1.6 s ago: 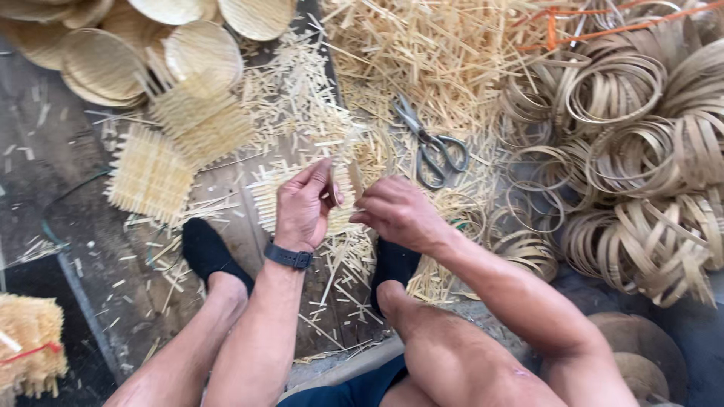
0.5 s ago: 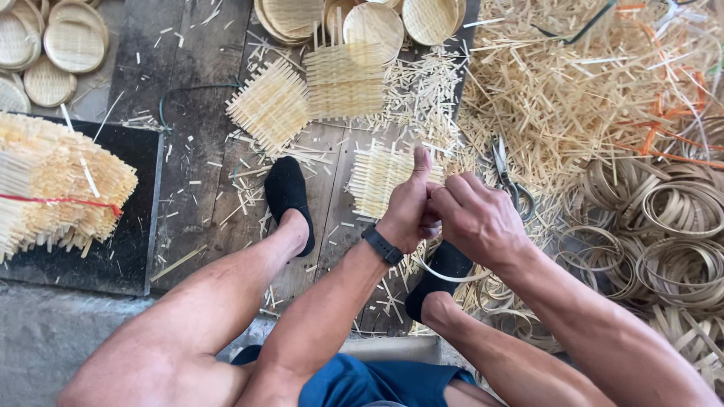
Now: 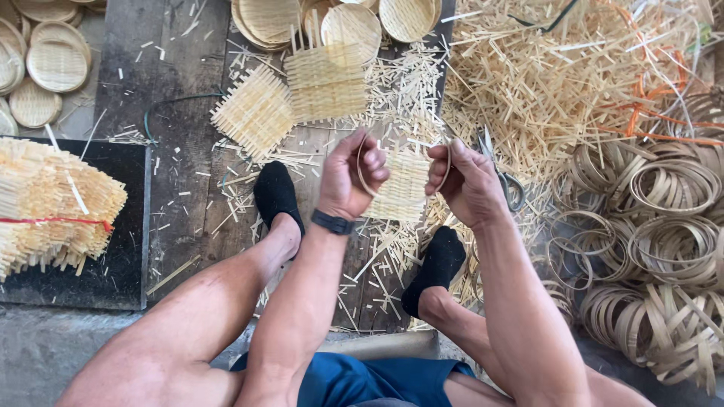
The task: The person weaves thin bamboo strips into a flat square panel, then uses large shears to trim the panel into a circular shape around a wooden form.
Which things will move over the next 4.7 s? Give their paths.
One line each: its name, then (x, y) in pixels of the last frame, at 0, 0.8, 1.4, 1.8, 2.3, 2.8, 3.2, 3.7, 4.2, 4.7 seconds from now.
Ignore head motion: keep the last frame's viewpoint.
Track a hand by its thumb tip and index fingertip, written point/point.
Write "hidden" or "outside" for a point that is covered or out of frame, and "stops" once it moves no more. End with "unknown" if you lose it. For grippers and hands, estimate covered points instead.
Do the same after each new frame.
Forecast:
thin bamboo ring: (404, 167) (391, 170) (386, 183) (387, 182) (389, 184) (390, 190) (393, 188) (393, 185) (388, 187) (381, 184)
left hand: (355, 129)/(368, 144) (366, 141)/(366, 154) (357, 180)/(355, 171) (358, 178)/(353, 169) (361, 181)/(355, 174) (393, 162)/(391, 158) (392, 160)/(389, 155) (388, 157)/(382, 158) (365, 155)/(363, 160) (369, 169)/(365, 155)
right hand: (457, 139)/(434, 152) (425, 168)/(421, 180) (415, 184)/(418, 180) (416, 184)/(419, 179) (418, 184)/(421, 181) (413, 189)/(417, 185) (380, 210)/(375, 222) (419, 172)/(422, 176) (430, 165)/(426, 184) (655, 174)/(663, 179)

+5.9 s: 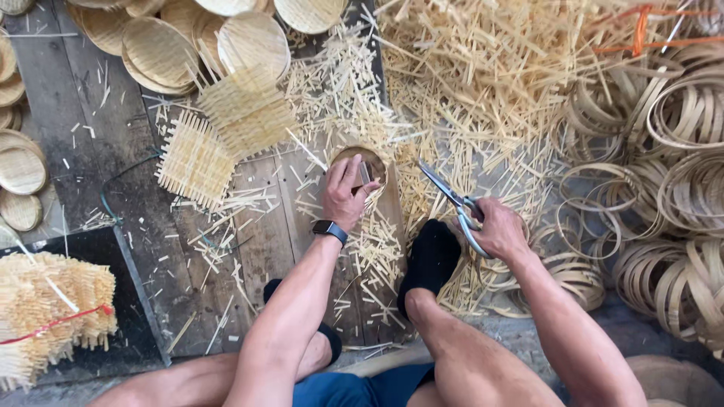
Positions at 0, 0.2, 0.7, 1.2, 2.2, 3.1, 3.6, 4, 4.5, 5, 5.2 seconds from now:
large metal shears: (459, 205) (429, 200) (420, 175) (423, 177) (429, 177) (427, 176) (420, 177) (422, 177) (421, 179) (417, 183) (443, 166)
woven bamboo panel: (359, 166) (364, 175) (367, 172) (366, 177) (368, 179) (367, 180) (368, 185) (366, 185) (366, 187) (369, 189) (372, 190)
thin bamboo ring: (359, 173) (364, 180) (367, 179) (366, 182) (368, 182) (367, 184) (368, 188) (366, 187) (366, 189) (369, 191) (372, 192)
round wooden form with block handle: (361, 174) (364, 183) (368, 180) (368, 184) (369, 185) (366, 187) (367, 192) (365, 190) (366, 190) stops
left hand: (379, 191)/(355, 156) (381, 195)/(359, 167) (387, 193)/(370, 167) (381, 195)/(367, 168) (372, 200)/(367, 169) (376, 201)/(377, 176) (371, 204)/(371, 179) (379, 201)/(374, 177) (370, 205)/(383, 185) (366, 206)/(382, 190) (372, 206)/(382, 188)
right hand: (453, 227)/(473, 218) (429, 217)/(454, 200) (436, 189)/(455, 174) (444, 185)/(458, 176) (446, 183)/(466, 173) (435, 188)/(461, 171) (433, 189)/(455, 168) (431, 191)/(456, 169) (436, 191)/(457, 171) (432, 195)/(453, 183) (456, 185)/(475, 184)

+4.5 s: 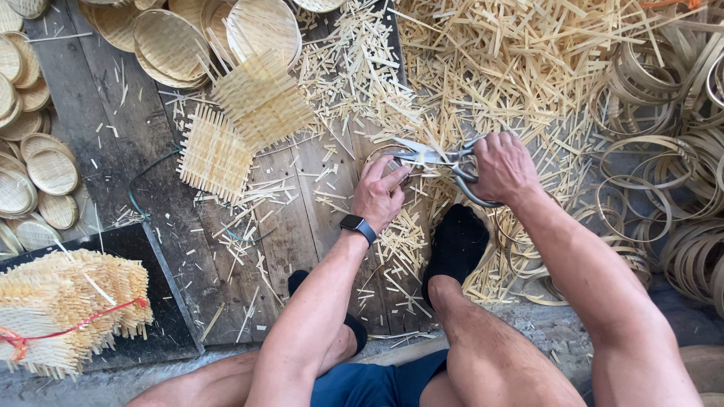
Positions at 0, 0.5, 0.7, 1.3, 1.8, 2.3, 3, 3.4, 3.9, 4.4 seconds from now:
large metal shears: (450, 161) (447, 165) (475, 146) (510, 125) stops
woven bamboo panel: (390, 172) (393, 175) (395, 176) (413, 189) (408, 189) (402, 193) (384, 191) outside hidden hidden
thin bamboo ring: (390, 174) (393, 177) (395, 177) (413, 189) (408, 189) (402, 193) (384, 191) outside hidden hidden
round wooden form with block handle: (391, 175) (395, 177) (396, 177) (412, 189) (412, 189) (403, 193) (401, 195) (429, 184) (378, 184) (378, 179)
woven bamboo panel with long protruding strips: (262, 101) (262, 101) (262, 101) (262, 101) (262, 101) (262, 101) (262, 101) (262, 101) (262, 101) (277, 90)
left hand: (396, 190)/(408, 169) (391, 191)/(408, 175) (397, 192)/(408, 172) (396, 183)/(390, 171) (388, 171)/(381, 167) (383, 195)/(386, 195) (370, 158)/(373, 178) (186, 52)/(230, 56) (364, 165)/(359, 162) (255, 106)/(244, 99)
right hand: (467, 174)/(490, 151) (462, 178)/(486, 164) (490, 166)/(511, 164) (434, 175)/(437, 174) (437, 186)/(439, 186) (429, 196)/(431, 201) (413, 195)/(411, 196) (452, 180)/(437, 193) (395, 182)/(393, 187) (414, 182)/(413, 188)

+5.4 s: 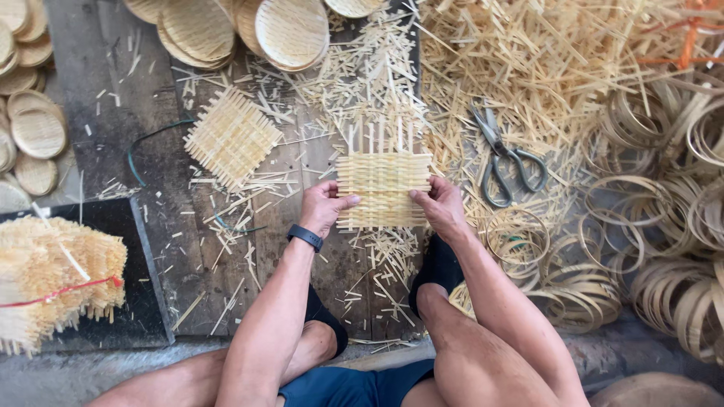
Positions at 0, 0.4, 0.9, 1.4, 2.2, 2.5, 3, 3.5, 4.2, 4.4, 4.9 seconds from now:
thin bamboo ring: hidden (536, 251) (511, 243) (510, 272) (430, 373) (423, 336) (396, 247) (380, 227) (388, 183) stops
left hand: (356, 199)/(350, 185) (362, 194)/(330, 168) (378, 178)/(364, 157) (475, 226)/(480, 239) (358, 231)/(395, 299) (366, 193)/(385, 255) (356, 203)/(367, 221) (359, 189)/(344, 212) (363, 177)/(357, 163) (362, 180)/(355, 164) (361, 177)/(355, 171)
right hand: (411, 193)/(412, 183) (553, 220)/(563, 216) (522, 243)/(525, 236) (528, 274)/(553, 238) (400, 305)/(403, 297) (390, 291)/(390, 274) (448, 207)/(422, 227) (411, 196)/(434, 237) (417, 179)/(423, 174) stops

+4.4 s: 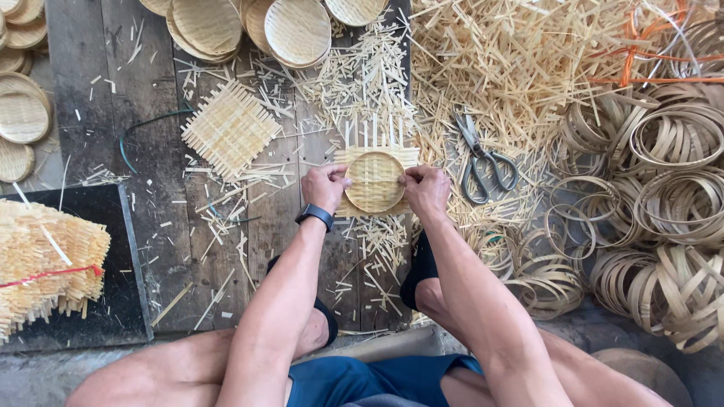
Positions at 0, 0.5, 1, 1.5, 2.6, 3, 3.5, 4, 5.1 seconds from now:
large metal shears: (478, 155) (478, 155) (478, 155) (478, 155) (478, 155) (478, 155) (469, 170) (475, 206) (440, 178)
round wooden form with block handle: hidden hidden hidden hidden hidden hidden (381, 184) (384, 164) (390, 169)
woven bamboo panel with long protruding strips: (376, 181) (376, 181) (376, 181) (376, 181) (372, 187) (373, 179) (387, 176) (390, 152) (395, 159)
thin bamboo ring: (374, 182) (375, 182) (376, 183) (371, 187) (374, 191) (372, 179) (380, 183) (383, 163) (389, 169)
left hand: (349, 183)/(343, 167) (347, 181)/(341, 176) (349, 180)/(344, 176) (346, 180)/(339, 178) (373, 159)/(372, 158) (377, 169)/(380, 147) (368, 203)/(384, 181) (384, 177)/(389, 148) (406, 180)/(397, 155)
right hand: (403, 180)/(407, 175) (404, 179)/(408, 174) (402, 181)/(408, 176) (399, 178)/(406, 181) (391, 167)/(397, 178) (551, 142)/(563, 146) (474, 203)/(491, 182) (470, 219)/(480, 217) (458, 185)/(474, 178)

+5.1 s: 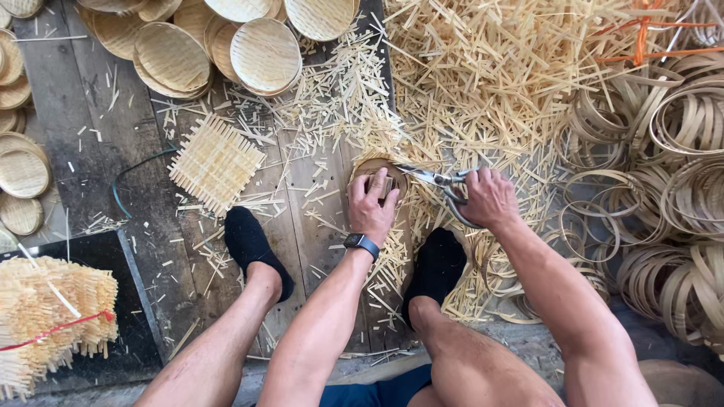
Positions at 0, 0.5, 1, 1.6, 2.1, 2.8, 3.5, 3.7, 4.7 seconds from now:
large metal shears: (441, 181) (434, 175) (426, 174) (428, 177) (428, 177) (447, 177) (434, 186) (444, 184) (477, 159)
round wooden form with block handle: (379, 182) (385, 187) (377, 187) (382, 187) (378, 190) (380, 193) (386, 202) (385, 201) (392, 214)
woven bamboo panel with long protruding strips: (378, 175) (383, 181) (378, 183) (382, 183) (379, 186) (381, 191) (387, 200) (386, 199) (391, 212)
thin bamboo ring: (378, 182) (383, 186) (378, 187) (381, 187) (378, 189) (381, 192) (387, 201) (386, 200) (391, 212)
left hand: (397, 192)/(384, 167) (394, 202)/(383, 175) (400, 198)/(391, 176) (382, 204)/(382, 176) (390, 203)/(387, 178) (383, 209)/(381, 184) (389, 215)/(400, 194) (382, 215)/(399, 198) (373, 198)/(368, 187)
right hand: (459, 188)/(477, 179) (447, 187)/(470, 170) (444, 186)/(464, 168) (445, 191)/(465, 176) (447, 191)/(465, 177) (462, 189)/(483, 182) (452, 199)/(473, 182) (469, 194)/(482, 187) (413, 198)/(415, 192)

